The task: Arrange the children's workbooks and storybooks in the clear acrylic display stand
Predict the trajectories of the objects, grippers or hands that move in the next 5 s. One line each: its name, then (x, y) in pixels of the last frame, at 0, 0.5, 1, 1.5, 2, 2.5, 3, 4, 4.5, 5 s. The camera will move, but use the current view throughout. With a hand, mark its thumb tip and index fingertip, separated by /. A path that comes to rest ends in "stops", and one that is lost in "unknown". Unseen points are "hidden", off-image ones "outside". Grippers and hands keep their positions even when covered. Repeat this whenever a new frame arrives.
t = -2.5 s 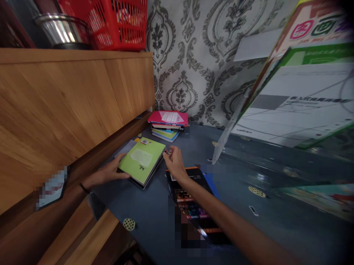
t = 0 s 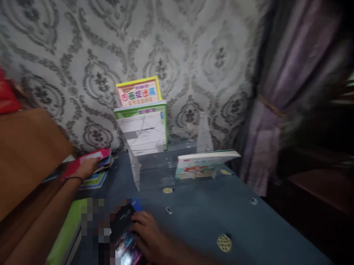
pink picture puzzle workbook: (87, 163) (84, 164) (91, 173) (84, 193) (98, 190) (141, 252) (149, 264) outside outside outside
left hand: (99, 163)/(101, 164) (92, 165)/(92, 166) (82, 186)/(92, 178) (72, 203)/(86, 194) (69, 179)/(82, 175) (116, 227)/(114, 218) (113, 241)/(119, 223) outside/(128, 263) outside/(125, 246) outside/(125, 245)
right hand: (132, 240)/(126, 233) (135, 235)/(125, 234) (135, 229)/(129, 226) (104, 191)/(107, 181) (128, 179)/(113, 187) (146, 237)/(146, 231) (109, 255)/(106, 234) (141, 219)/(138, 205) outside outside

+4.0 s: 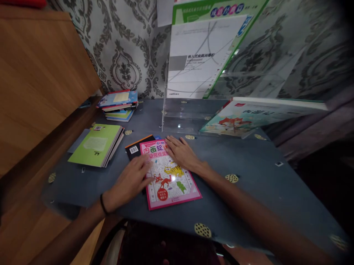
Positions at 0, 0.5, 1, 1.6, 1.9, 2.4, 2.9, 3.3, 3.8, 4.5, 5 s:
pink picture puzzle workbook: (167, 172) (165, 173) (165, 174) (167, 173) (167, 177) (169, 168) (175, 168) (178, 177) (181, 177) (179, 173) (173, 176)
left hand: (154, 180)/(155, 167) (152, 176)/(153, 159) (151, 175)/(153, 158) (152, 157)/(148, 149) (164, 146)/(166, 146) (188, 197)/(187, 171) (192, 164)/(175, 168) (188, 165)/(174, 171) (189, 167)/(175, 174) (176, 142)/(173, 147) (172, 144)/(167, 150)
right hand: (166, 148)/(163, 140) (170, 198)/(162, 177) (166, 215)/(153, 193) (183, 178)/(176, 166) (195, 163)/(201, 146) (199, 161)/(198, 154) (208, 151)/(197, 151) (213, 151)/(197, 155) (217, 151)/(197, 157) (209, 147)/(197, 147) (207, 149)/(203, 142)

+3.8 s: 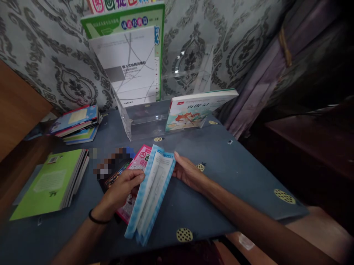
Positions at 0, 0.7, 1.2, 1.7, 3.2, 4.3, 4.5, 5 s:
pink picture puzzle workbook: (147, 190) (144, 186) (142, 190) (140, 196) (155, 183) (151, 181) (148, 181) (140, 185)
left hand: (151, 177)/(143, 187) (132, 156)/(135, 160) (131, 158)/(131, 164) (134, 163)/(135, 164) (146, 186)/(147, 176) (128, 171)/(126, 160) (144, 176)/(145, 172) (142, 175)/(144, 178)
right hand: (173, 152)/(161, 161) (166, 149)/(159, 151) (165, 152)/(164, 145) (147, 164)/(140, 152) (175, 178)/(170, 174) (159, 168)/(156, 170) (161, 162)/(152, 164) (152, 184)/(146, 163)

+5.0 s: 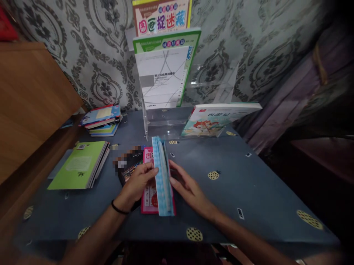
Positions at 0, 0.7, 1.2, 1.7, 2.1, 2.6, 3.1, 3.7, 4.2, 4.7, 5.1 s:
pink picture puzzle workbook: (159, 177) (166, 178) (161, 162) (158, 147) (159, 163) (160, 132) (160, 34) (167, 48) (167, 54) (171, 55) (170, 59)
left hand: (163, 168)/(162, 172) (145, 165)/(140, 159) (134, 159)/(140, 150) (132, 147)/(139, 140) (137, 166)/(142, 157) (139, 129)/(140, 123) (134, 55)/(133, 39) (143, 63)/(145, 46) (154, 66)/(150, 70) (158, 62)/(152, 70) (159, 68)/(153, 76)
right hand: (170, 178)/(164, 160) (176, 170)/(170, 163) (183, 167)/(169, 160) (183, 154)/(171, 151) (180, 162)/(175, 161) (179, 124)/(171, 126) (187, 24)/(176, 26) (191, 42)/(183, 38) (181, 65)/(179, 74) (182, 74)/(190, 90) (185, 81)/(184, 86)

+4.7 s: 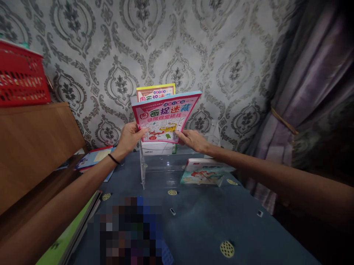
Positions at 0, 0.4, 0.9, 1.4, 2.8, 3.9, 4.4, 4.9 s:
pink picture puzzle workbook: (163, 121) (163, 121) (161, 124) (156, 130) (159, 132) stops
left hand: (153, 128)/(148, 131) (154, 132)/(149, 134) (150, 133)/(149, 131) (143, 136)/(138, 140) (147, 121)/(145, 121) (144, 108)/(143, 109) (145, 112)/(145, 111) (145, 113)/(146, 113)
right hand: (174, 132)/(181, 144) (177, 135)/(176, 138) (176, 140)/(177, 143) (177, 140)/(178, 144) (171, 126)/(173, 125) (170, 110)/(171, 108) (169, 112)/(169, 112) (168, 113)/(170, 113)

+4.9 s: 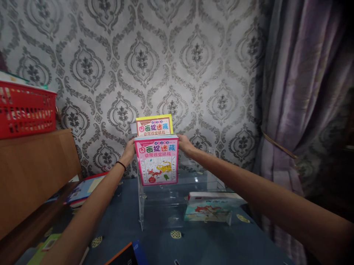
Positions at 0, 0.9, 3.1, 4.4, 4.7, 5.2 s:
left hand: (144, 142)/(144, 141) (146, 149)/(137, 140) (147, 149)/(146, 146) (144, 144)/(144, 143) (143, 137)/(144, 138) (141, 130)/(143, 131)
right hand: (166, 141)/(167, 141) (168, 147)/(168, 145) (171, 154)/(167, 152) (166, 140)/(167, 141) (168, 135)/(167, 135) (169, 127)/(173, 130)

